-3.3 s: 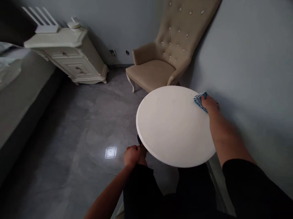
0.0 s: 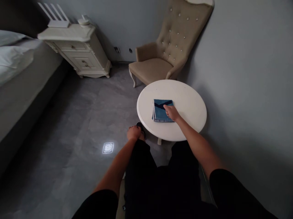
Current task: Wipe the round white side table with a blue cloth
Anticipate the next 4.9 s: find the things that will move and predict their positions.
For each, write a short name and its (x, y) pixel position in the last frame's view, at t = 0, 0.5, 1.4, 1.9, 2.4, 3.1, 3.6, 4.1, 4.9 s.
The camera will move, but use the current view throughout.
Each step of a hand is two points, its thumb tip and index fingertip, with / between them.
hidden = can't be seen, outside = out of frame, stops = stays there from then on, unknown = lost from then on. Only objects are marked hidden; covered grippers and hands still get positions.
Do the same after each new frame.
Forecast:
folded blue cloth: (163, 111) (163, 111) (158, 110) (142, 105) (162, 82) (201, 107) (172, 132) (141, 107) (195, 99)
right hand: (163, 103)/(169, 110) (154, 102)/(160, 113) (152, 114)/(155, 113) (136, 108)/(134, 102) (157, 80)/(159, 78) (198, 104)/(203, 101) (162, 134)/(164, 123) (134, 110)/(134, 103) (188, 97)/(192, 93)

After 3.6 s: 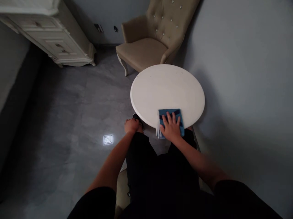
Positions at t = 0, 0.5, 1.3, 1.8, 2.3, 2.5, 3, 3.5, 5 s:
folded blue cloth: (170, 123) (135, 98) (193, 86) (174, 119) (151, 89) (170, 84) (180, 113) (160, 105) (182, 118)
right hand: (160, 125)/(161, 114) (127, 102)/(127, 95) (186, 84)/(190, 80) (165, 120)/(166, 111) (143, 91)/(144, 83) (162, 83)/(164, 77) (171, 113)/(174, 105) (156, 104)/(154, 99) (170, 175)/(168, 176)

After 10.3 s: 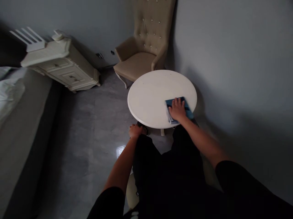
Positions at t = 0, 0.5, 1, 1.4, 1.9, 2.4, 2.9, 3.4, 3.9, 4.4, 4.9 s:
folded blue cloth: (179, 110) (160, 119) (190, 95) (178, 78) (140, 80) (147, 116) (183, 90) (145, 78) (148, 111) (174, 89) (145, 101)
left hand: (141, 126)/(139, 126) (143, 126)/(139, 127) (144, 127)/(142, 128) (138, 124)/(139, 126) (136, 122)/(137, 125) unknown
right hand: (169, 108)/(172, 101) (151, 120)/(150, 112) (183, 91)/(187, 87) (172, 74)/(177, 71) (132, 80)/(134, 77) (142, 123)/(137, 114) (176, 87)/(180, 82) (138, 77)/(141, 73) (141, 115)/(139, 108) (167, 86)/(171, 82) (138, 103)/(139, 96)

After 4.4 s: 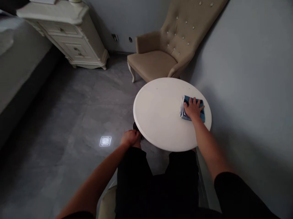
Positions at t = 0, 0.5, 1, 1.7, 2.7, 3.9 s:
folded blue cloth: (192, 109) (158, 114) (193, 124) (145, 89) (207, 117) (148, 89)
right hand: (185, 103)/(190, 99) (148, 112)/(151, 103) (184, 118)/(187, 110) (136, 86)/(138, 83) (209, 113)/(214, 111) (140, 87)/(141, 84)

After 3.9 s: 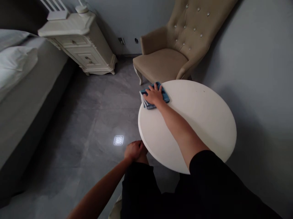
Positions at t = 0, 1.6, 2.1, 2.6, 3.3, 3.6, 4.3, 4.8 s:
folded blue cloth: (154, 96) (172, 158) (214, 163) (170, 158) (230, 132) (226, 105) (215, 160) (219, 129)
left hand: (143, 143)/(142, 147) (148, 148)/(146, 148) (150, 146)/(148, 145) (151, 150)/(149, 148) (148, 144)/(145, 146) (146, 142)/(144, 144) (150, 146)/(148, 147) (144, 145)/(143, 149)
right hand: (145, 95)/(146, 91) (160, 158)/(159, 143) (199, 155)/(203, 143) (160, 160)/(161, 145) (222, 124)/(228, 117) (220, 97)/(225, 94) (204, 153)/(209, 139) (210, 123)/(215, 115)

